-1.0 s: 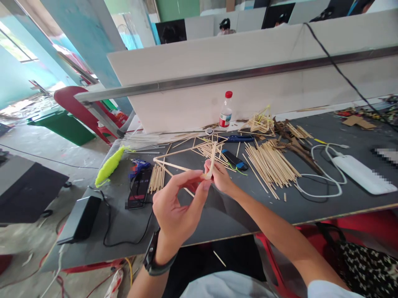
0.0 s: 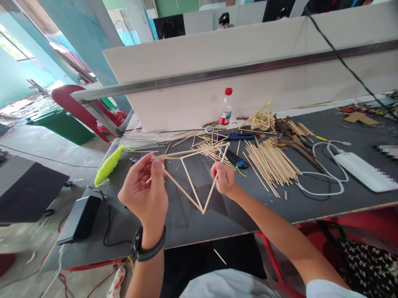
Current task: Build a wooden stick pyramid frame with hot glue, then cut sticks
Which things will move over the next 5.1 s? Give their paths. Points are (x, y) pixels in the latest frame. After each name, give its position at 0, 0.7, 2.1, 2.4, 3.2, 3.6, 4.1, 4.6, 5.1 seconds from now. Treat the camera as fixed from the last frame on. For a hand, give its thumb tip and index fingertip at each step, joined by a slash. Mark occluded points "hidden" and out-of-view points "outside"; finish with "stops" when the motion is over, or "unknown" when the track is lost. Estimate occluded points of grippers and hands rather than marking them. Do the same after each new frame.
wooden stick pyramid frame: (195, 170) (193, 168) (209, 167) (213, 167) (216, 161) (220, 161) (216, 159) (218, 161) (215, 162)
left hand: (159, 159)/(152, 154) (164, 158)/(156, 153) (175, 162)/(178, 160) (183, 160)/(186, 168) (198, 174)/(197, 169) (198, 181)/(199, 179) (198, 180)/(199, 177) (189, 170)/(191, 167) (179, 159)/(180, 157)
right hand: (219, 164)/(213, 180) (215, 166)/(211, 182) (209, 171)/(212, 184) (201, 176)/(209, 186) (198, 181)/(203, 184) (195, 183)/(200, 184) (194, 180)/(194, 179) (200, 177)/(194, 167) (198, 165)/(193, 172)

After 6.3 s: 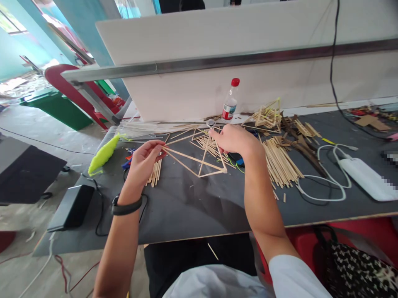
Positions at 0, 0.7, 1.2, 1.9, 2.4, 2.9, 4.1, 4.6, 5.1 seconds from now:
wooden stick pyramid frame: (200, 154) (195, 150) (199, 149) (203, 150) (211, 149) stops
blue hot glue gun: (129, 160) (129, 160) (132, 157) (112, 149) (118, 190) (129, 191) (130, 177) (142, 176) (155, 175)
left hand: (165, 145)/(165, 144) (138, 146)/(141, 144) (138, 158)/(132, 159) (115, 151)/(124, 158) (113, 182)/(146, 193) (115, 184)/(147, 197) (114, 169)/(148, 180) (120, 174)/(149, 183) (136, 176)/(156, 185)
right hand: (210, 132)/(220, 148) (211, 136)/(213, 144) (216, 135)/(217, 143) (218, 138)/(221, 146) (216, 135)/(218, 141) (214, 135)/(214, 138) (215, 136)/(215, 140) stops

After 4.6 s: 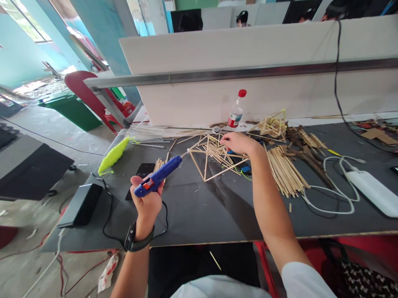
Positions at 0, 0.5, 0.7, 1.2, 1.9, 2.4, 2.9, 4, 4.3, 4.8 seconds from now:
wooden stick pyramid frame: (216, 156) (216, 157) (215, 156) (215, 156) (216, 157) (215, 157) (214, 157) (204, 157) (201, 159) (205, 156)
blue hot glue gun: (158, 177) (168, 177) (171, 177) (170, 175) (167, 166) (164, 170) (161, 174) (184, 200) (170, 206) (191, 203)
left hand: (134, 175)/(159, 185) (149, 178)/(165, 188) (153, 181)/(167, 185) (152, 181)/(167, 182) (148, 172)/(165, 179) unknown
right hand: (222, 142)/(222, 147) (222, 143)/(222, 147) (223, 143)/(223, 148) (223, 142)/(222, 147) (223, 143)/(221, 147) (224, 144)/(223, 147) (224, 146)/(229, 154) (217, 154)/(218, 159) (213, 157)/(214, 163) (213, 160)/(214, 170)

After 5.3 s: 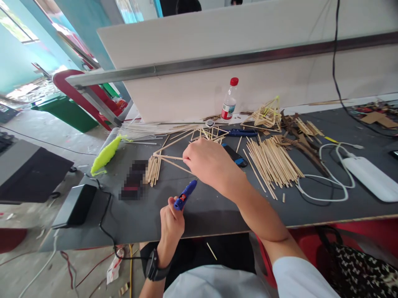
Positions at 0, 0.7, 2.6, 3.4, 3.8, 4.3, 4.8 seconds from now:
wooden stick pyramid frame: (188, 151) (196, 137) (193, 135) stops
blue hot glue gun: (185, 195) (164, 180) hidden (185, 165) stops
left hand: (174, 198)/(182, 207) (153, 180)/(171, 185) unknown
right hand: (194, 157)/(190, 165) (194, 136)/(193, 145) (185, 136)/(187, 143) stops

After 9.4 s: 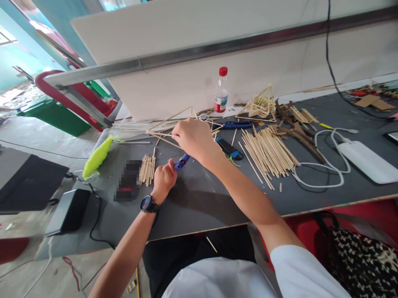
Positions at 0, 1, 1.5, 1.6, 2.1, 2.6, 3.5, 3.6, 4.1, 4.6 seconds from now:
wooden stick pyramid frame: (185, 131) (188, 129) (188, 129) (189, 130) (186, 128) (181, 129) (171, 138) (169, 138) (161, 138) (166, 139)
blue hot glue gun: (182, 162) (148, 168) (118, 153) (121, 151) (128, 149) (123, 153) stops
left hand: (171, 161)/(174, 171) (134, 165)/(145, 170) (119, 156)/(121, 163) (126, 154)/(127, 159) (129, 154)/(128, 158) (162, 145)/(163, 139) (167, 148)/(169, 147) stops
right hand: (177, 133)/(179, 138) (184, 129)/(181, 135) (182, 131)/(184, 140) (182, 130)/(184, 139) (177, 132)/(182, 141) (177, 131)/(182, 141) (182, 122)/(177, 126) (181, 122)/(177, 124) (177, 122)/(173, 124) (181, 129)/(171, 133)

